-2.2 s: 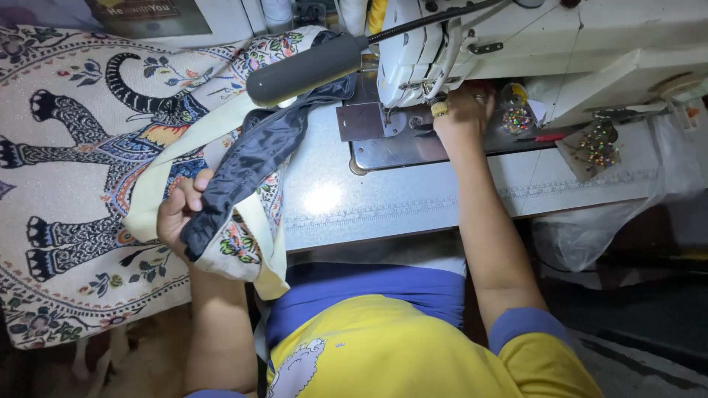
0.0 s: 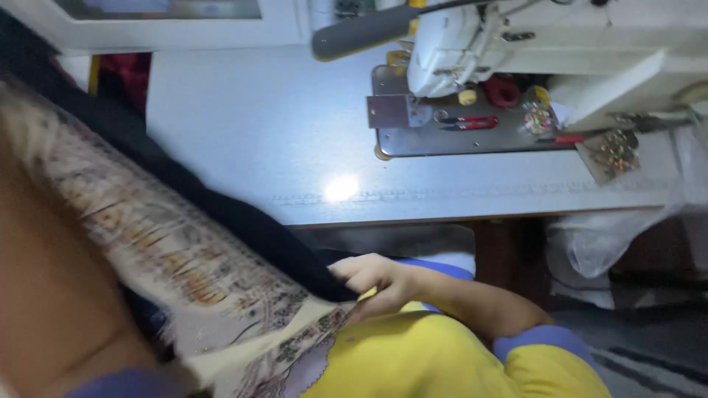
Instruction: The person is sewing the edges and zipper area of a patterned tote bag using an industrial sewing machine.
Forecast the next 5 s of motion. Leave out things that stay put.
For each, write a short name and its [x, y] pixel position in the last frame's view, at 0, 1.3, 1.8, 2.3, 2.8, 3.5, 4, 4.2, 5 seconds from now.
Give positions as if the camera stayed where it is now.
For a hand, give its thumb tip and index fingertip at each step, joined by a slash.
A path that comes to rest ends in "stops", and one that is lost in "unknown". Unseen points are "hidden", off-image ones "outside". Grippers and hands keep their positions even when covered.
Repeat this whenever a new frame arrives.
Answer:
patterned elephant tote bag: [183, 249] [269, 161] [280, 154] [289, 137] [291, 144] [294, 142] [288, 134] [283, 136] [302, 117]
left hand: [49, 28]/[36, 22] [387, 92]/[393, 75] [388, 93]/[393, 84] [405, 87]/[413, 72] [405, 94]/[415, 79] [410, 90]/[406, 69] [381, 89]/[395, 79] [376, 92]/[386, 90] [411, 72]/[423, 57]
right hand: [353, 323]/[346, 311] [416, 173]/[404, 153] [410, 139]/[400, 120] [417, 145]/[408, 120] [413, 153]/[416, 129] [418, 144]/[418, 125] [408, 129]/[413, 102] [411, 133]/[407, 118] [409, 136]/[413, 109]

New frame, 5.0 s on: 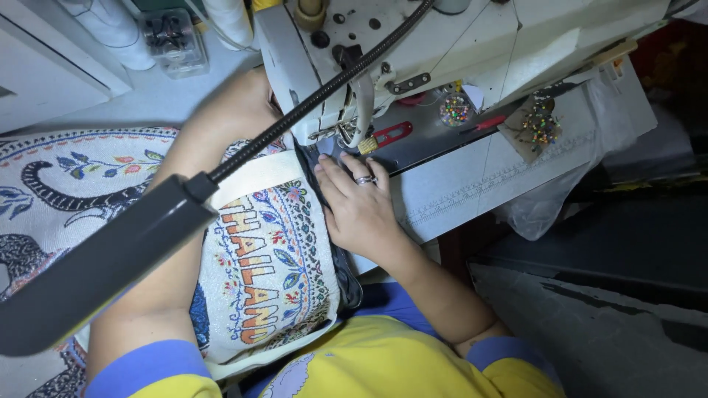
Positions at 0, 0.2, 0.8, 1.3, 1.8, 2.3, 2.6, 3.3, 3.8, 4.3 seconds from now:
patterned elephant tote bag: [166, 249] [160, 248] [160, 245] [164, 243] [157, 248] [140, 278] [126, 295] [131, 304] [133, 300] [140, 311]
left hand: [298, 128]/[307, 97] [296, 133]/[300, 122] [295, 137]/[292, 124] [283, 134]/[282, 126] [300, 135]/[300, 113] [293, 136]/[300, 110] [290, 158]/[278, 138] [313, 207]/[300, 182] [314, 210]/[304, 180] [314, 208]/[313, 185]

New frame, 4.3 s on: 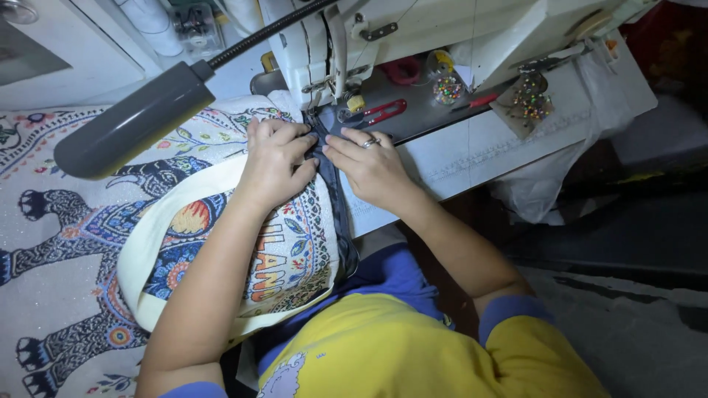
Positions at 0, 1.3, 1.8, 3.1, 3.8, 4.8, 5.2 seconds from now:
patterned elephant tote bag: [166, 232] [178, 219] [178, 220] [172, 214] [166, 233] [162, 240] [169, 236]
left hand: [314, 162]/[314, 142] [311, 152]/[310, 134] [307, 143]/[305, 125] [302, 133]/[300, 120] [270, 185]/[236, 152] [292, 187]/[284, 196] [291, 185]/[283, 191]
right hand: [341, 161]/[324, 152] [342, 156]/[328, 145] [338, 148]/[325, 136] [340, 169]/[324, 161] [354, 231]/[343, 204] [299, 255]/[290, 242] [306, 255]/[307, 257]

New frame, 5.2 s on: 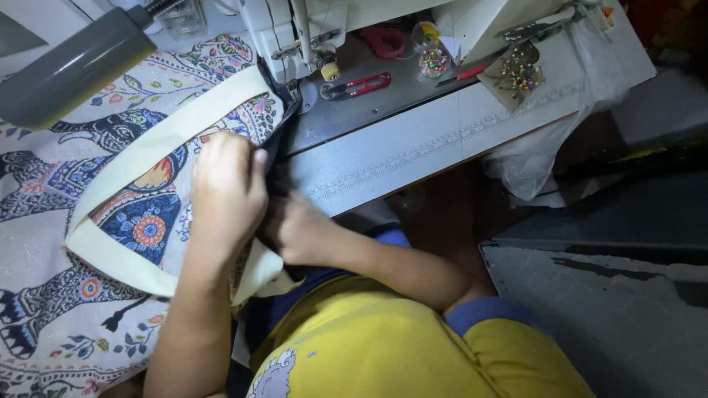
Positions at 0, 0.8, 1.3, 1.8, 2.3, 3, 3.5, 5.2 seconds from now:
patterned elephant tote bag: [138, 205] [145, 202] [146, 196] [150, 192] [153, 179] [158, 163] [147, 159] [140, 172]
left hand: [260, 153]/[253, 160] [302, 159]/[287, 145] [298, 155]/[293, 126] [294, 131]/[291, 115] [297, 118]/[279, 93] [286, 102]/[270, 70] [295, 115]/[277, 66] unknown
right hand: [285, 228]/[286, 230] [325, 172]/[316, 177] [327, 169]/[318, 171] [328, 156]/[319, 158] [324, 138]/[312, 137] [316, 117]/[303, 108] [317, 138]/[302, 133] [333, 198]/[327, 193]

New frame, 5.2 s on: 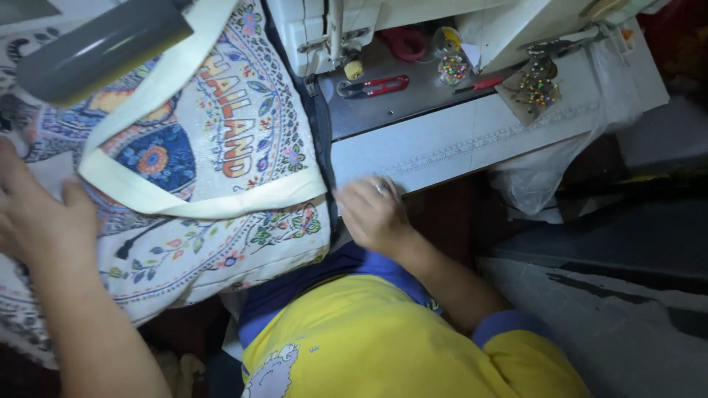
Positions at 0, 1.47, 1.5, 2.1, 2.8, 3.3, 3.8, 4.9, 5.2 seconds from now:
patterned elephant tote bag: [149, 160] [153, 167] [153, 167] [149, 171] [150, 178] [150, 175] [148, 172] [148, 170] [149, 166]
right hand: [342, 201]/[337, 195] [346, 240]/[344, 237] [349, 220]/[346, 216] [337, 139]/[329, 127] [327, 133]/[325, 133] [340, 139]/[325, 137] [343, 141]/[324, 138] [339, 140]/[324, 137] [337, 139]/[322, 135]

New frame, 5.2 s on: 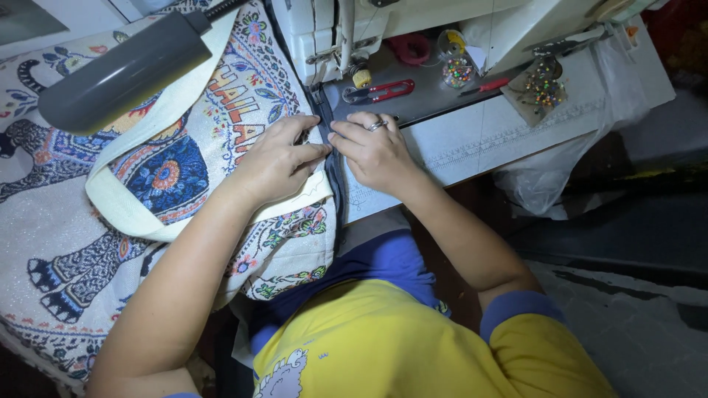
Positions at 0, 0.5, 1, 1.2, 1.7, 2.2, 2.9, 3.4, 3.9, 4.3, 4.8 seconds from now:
patterned elephant tote bag: [160, 177] [168, 172] [171, 163] [173, 159] [171, 161] [170, 160] [172, 156] [168, 151] [168, 161] [170, 153] [166, 150]
left hand: [317, 162]/[326, 151] [313, 160]/[324, 147] [310, 141]/[320, 130] [311, 133]/[318, 121] [312, 127]/[318, 115] [313, 134]/[318, 116] [309, 123]/[314, 106] [305, 106]/[309, 103] [322, 142]/[316, 118] [304, 130]/[314, 109] [296, 114]/[303, 98]
right hand: [347, 146]/[332, 141] [348, 144]/[332, 138] [342, 131]/[329, 120] [340, 125]/[328, 113] [343, 146]/[331, 138] [340, 146]/[332, 150] [339, 135]/[331, 138] [340, 133]/[330, 129] [343, 145]/[332, 140] [341, 140]/[329, 134] [334, 127]/[324, 116]

